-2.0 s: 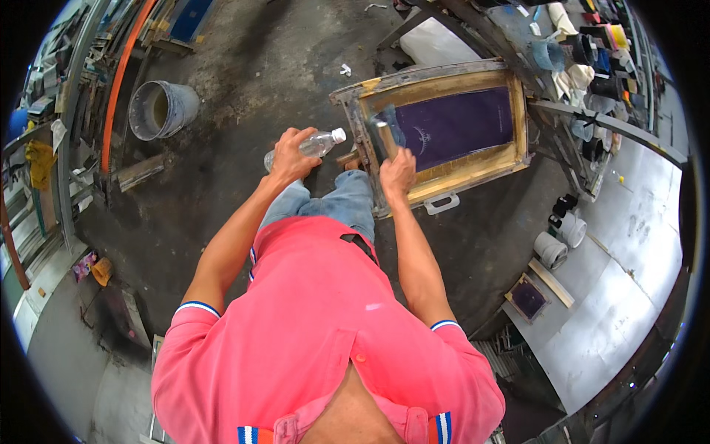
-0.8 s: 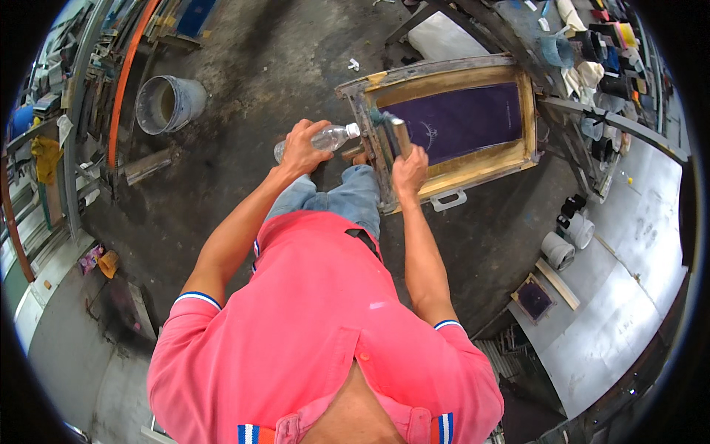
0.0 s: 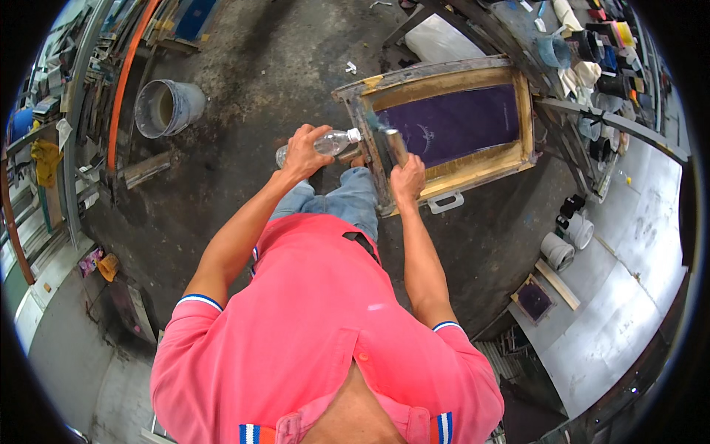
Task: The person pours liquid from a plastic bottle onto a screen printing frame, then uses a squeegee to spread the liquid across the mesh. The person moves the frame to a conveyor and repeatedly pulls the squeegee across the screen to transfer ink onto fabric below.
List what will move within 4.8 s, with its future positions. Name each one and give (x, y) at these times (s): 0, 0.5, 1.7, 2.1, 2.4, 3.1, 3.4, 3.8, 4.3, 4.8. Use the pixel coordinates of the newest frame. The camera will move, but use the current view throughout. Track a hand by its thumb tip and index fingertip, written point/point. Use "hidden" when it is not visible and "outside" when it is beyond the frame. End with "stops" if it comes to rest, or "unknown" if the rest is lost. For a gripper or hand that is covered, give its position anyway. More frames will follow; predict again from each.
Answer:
wooden-handled squeegee: (398, 153) (421, 155) (399, 133) (397, 160) (398, 125) (395, 126) (399, 143) stops
left hand: (330, 159)/(330, 129) (350, 158)/(347, 132) (339, 152)/(344, 125) (328, 153)/(327, 123) (322, 152)/(320, 122) (323, 151)/(321, 121) (325, 154)/(323, 124) (325, 155)/(323, 125) (326, 155)/(325, 126) (332, 155)/(331, 126)
right hand: (401, 166)/(407, 157) (416, 169)/(425, 162) (403, 148)/(410, 140) (401, 173)/(406, 162) (399, 143)/(406, 135) (399, 140)/(405, 134) (402, 158)/(409, 151) (400, 160)/(406, 152) (400, 166)/(407, 157) (403, 157)/(408, 150)

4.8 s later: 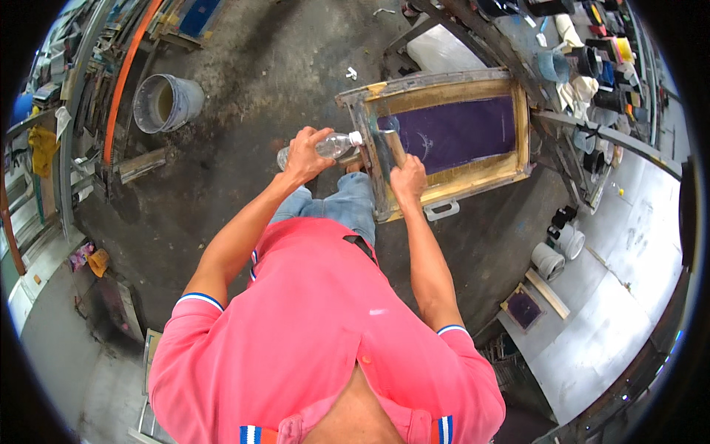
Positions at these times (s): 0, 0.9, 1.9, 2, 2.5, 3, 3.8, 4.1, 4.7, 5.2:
clear plastic bottle with white cap: (319, 149) (316, 152) (317, 150) (318, 151) (312, 152) (318, 154) (319, 150) (319, 150) (328, 141) (331, 133)
wooden-handled squeegee: (397, 153) (414, 174) (419, 142) (423, 158) (416, 156) (392, 157) (397, 157) (400, 142) (412, 181) (411, 178)
left hand: (331, 160)/(331, 131) (328, 164)/(326, 134) (330, 164)/(329, 133) (330, 163)/(329, 132) (323, 165)/(321, 134) (329, 167)/(328, 136) (330, 163)/(332, 133) (329, 164)/(330, 135) (339, 152)/(347, 131) (339, 138)/(352, 129)
right hand: (400, 165)/(406, 158) (421, 184)/(422, 174) (417, 148)/(426, 148) (420, 163)/(429, 162) (411, 161)/(421, 162) (394, 170)/(400, 162) (397, 171)/(404, 165) (398, 157)/(405, 150) (405, 193)/(414, 194) (405, 188)/(414, 187)

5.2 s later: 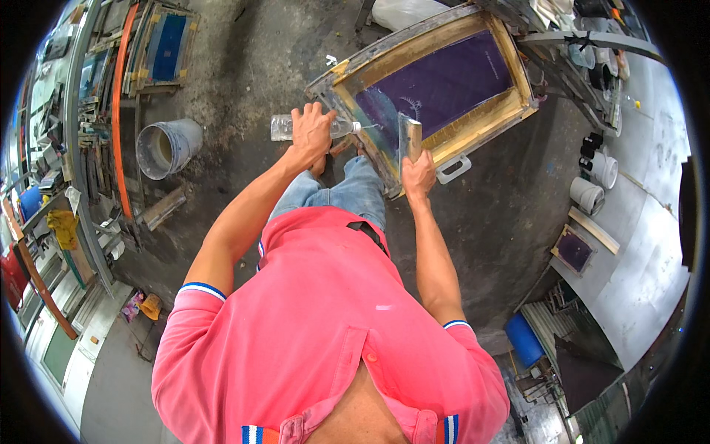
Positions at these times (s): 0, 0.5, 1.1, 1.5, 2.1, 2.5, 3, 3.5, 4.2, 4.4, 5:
clear plastic bottle with white cap: (314, 128) (306, 126) (294, 138) (291, 144) (289, 149) (289, 149) (290, 154) (290, 156) (293, 149) (293, 148) (305, 143)
wooden-handled squeegee: (410, 145) (396, 130) (391, 123) (399, 144) (387, 128) (384, 109) (383, 110) (377, 114) (391, 133) (400, 136) (414, 143)
left hand: (323, 129)/(333, 116) (318, 133)/(323, 109) (307, 145)/(297, 118) (303, 151)/(293, 124) (303, 154)/(291, 128) (302, 156)/(292, 130) (302, 160)/(292, 135) (303, 163)/(290, 136) (305, 159)/(292, 131) (306, 157)/(294, 128) (317, 155)/(309, 124)
right hand: (408, 158)/(417, 154) (394, 143)/(402, 139) (392, 137)/(399, 127) (397, 157)/(403, 149) (393, 143)/(397, 132) (390, 123)/(396, 115) (388, 124)/(394, 118) (382, 131)/(387, 123) (394, 147)/(398, 139) (400, 150)/(407, 143) (412, 157)/(420, 149)

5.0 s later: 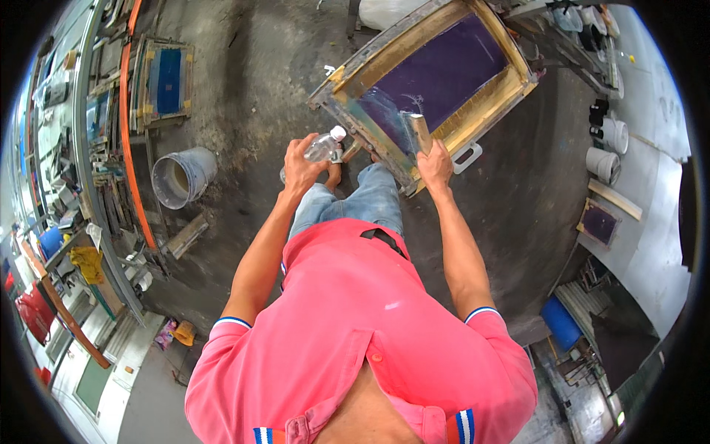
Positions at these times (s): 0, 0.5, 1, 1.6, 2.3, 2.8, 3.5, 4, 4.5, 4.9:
clear plastic bottle with white cap: (314, 153) (309, 150) (305, 152) (311, 151) (313, 128) (302, 125) (290, 144) stops
wooden-handled squeegee: (422, 139) (381, 140) (415, 115) (392, 131) (412, 135) (398, 129) (398, 129) (387, 131) (381, 125) (365, 108)
left hand: (328, 163)/(316, 134) (314, 168)/(309, 137) (312, 168)/(304, 138) (316, 166)/(312, 135) (321, 133)/(331, 115) (309, 131)/(321, 109) (300, 158)/(287, 130) (299, 162)/(285, 135) stops
right hand: (422, 153)/(429, 143) (388, 149)/(389, 143) (423, 128)/(426, 115) (398, 141)/(399, 136) (412, 150)/(421, 139) (398, 143)/(405, 134) (399, 140)/(404, 134) (391, 144)/(394, 137) (386, 135)/(387, 129) (370, 120)/(371, 113)

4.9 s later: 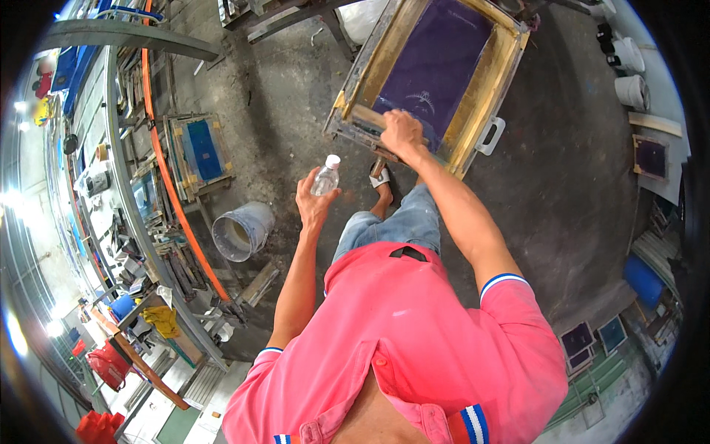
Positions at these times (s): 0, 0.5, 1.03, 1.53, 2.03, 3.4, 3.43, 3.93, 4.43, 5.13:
clear plastic bottle with white cap: (324, 182) (326, 188) (325, 186) (331, 183) (336, 189) (338, 189) (338, 189) (333, 190) (318, 103) outside
wooden-handled squeegee: (380, 122) (379, 130) (401, 148) (422, 142) (472, 144) (455, 122) (455, 122) (405, 112) (405, 140) (418, 155)
left hand: (338, 193)/(319, 170) (340, 199)/(319, 177) (339, 197)/(320, 173) (343, 194)/(326, 171) (348, 201)/(331, 177) (352, 198)/(332, 174) (352, 198)/(333, 175) (347, 199)/(327, 177) (340, 109)/(312, 86) outside
right hand: (390, 131)/(389, 124) (386, 136)/(385, 129) (409, 154)/(409, 145) (425, 154)/(428, 146) (465, 146)/(475, 150) (453, 131)/(462, 131) (453, 135)/(462, 133) (413, 126)/(415, 115) (412, 148)/(413, 139) (425, 169)/(426, 154)

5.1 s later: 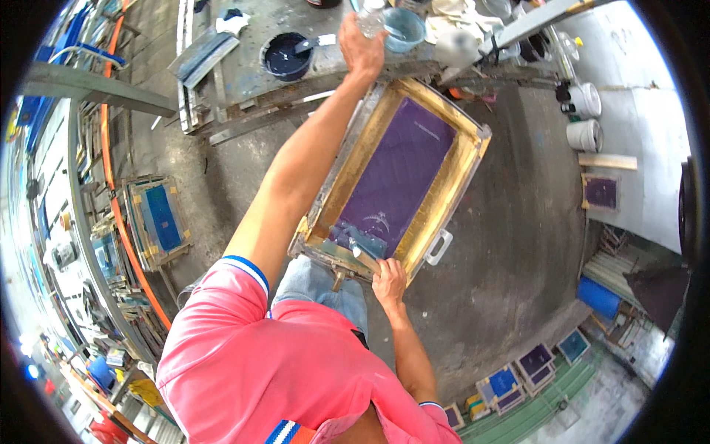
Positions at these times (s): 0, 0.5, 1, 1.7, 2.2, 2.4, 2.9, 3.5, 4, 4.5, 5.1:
wooden-handled squeegee: (372, 262) (371, 267) (357, 265) (363, 236) (345, 231) (364, 231) (366, 235) (381, 253) (385, 256) (416, 252) (403, 251)
left hand: (386, 33)/(356, 17) (369, 15)/outside (367, 29)/(329, 8) (267, 365)/(264, 367) (252, 331)/(249, 324) (241, 335)/(238, 330) (251, 333)/(247, 327) (250, 328)/(246, 323) (251, 319)/(247, 313) (258, 325)/(254, 319) (260, 323)/(256, 317)
right hand: (378, 274)/(379, 261) (377, 277)/(377, 264) (366, 269)/(366, 261) (370, 250)/(370, 242) (355, 240)/(354, 231) (369, 242)/(370, 233) (370, 245)/(369, 238) (385, 262)/(387, 250) (387, 266)/(394, 255) (414, 257)/(420, 246) (404, 254)/(412, 243)

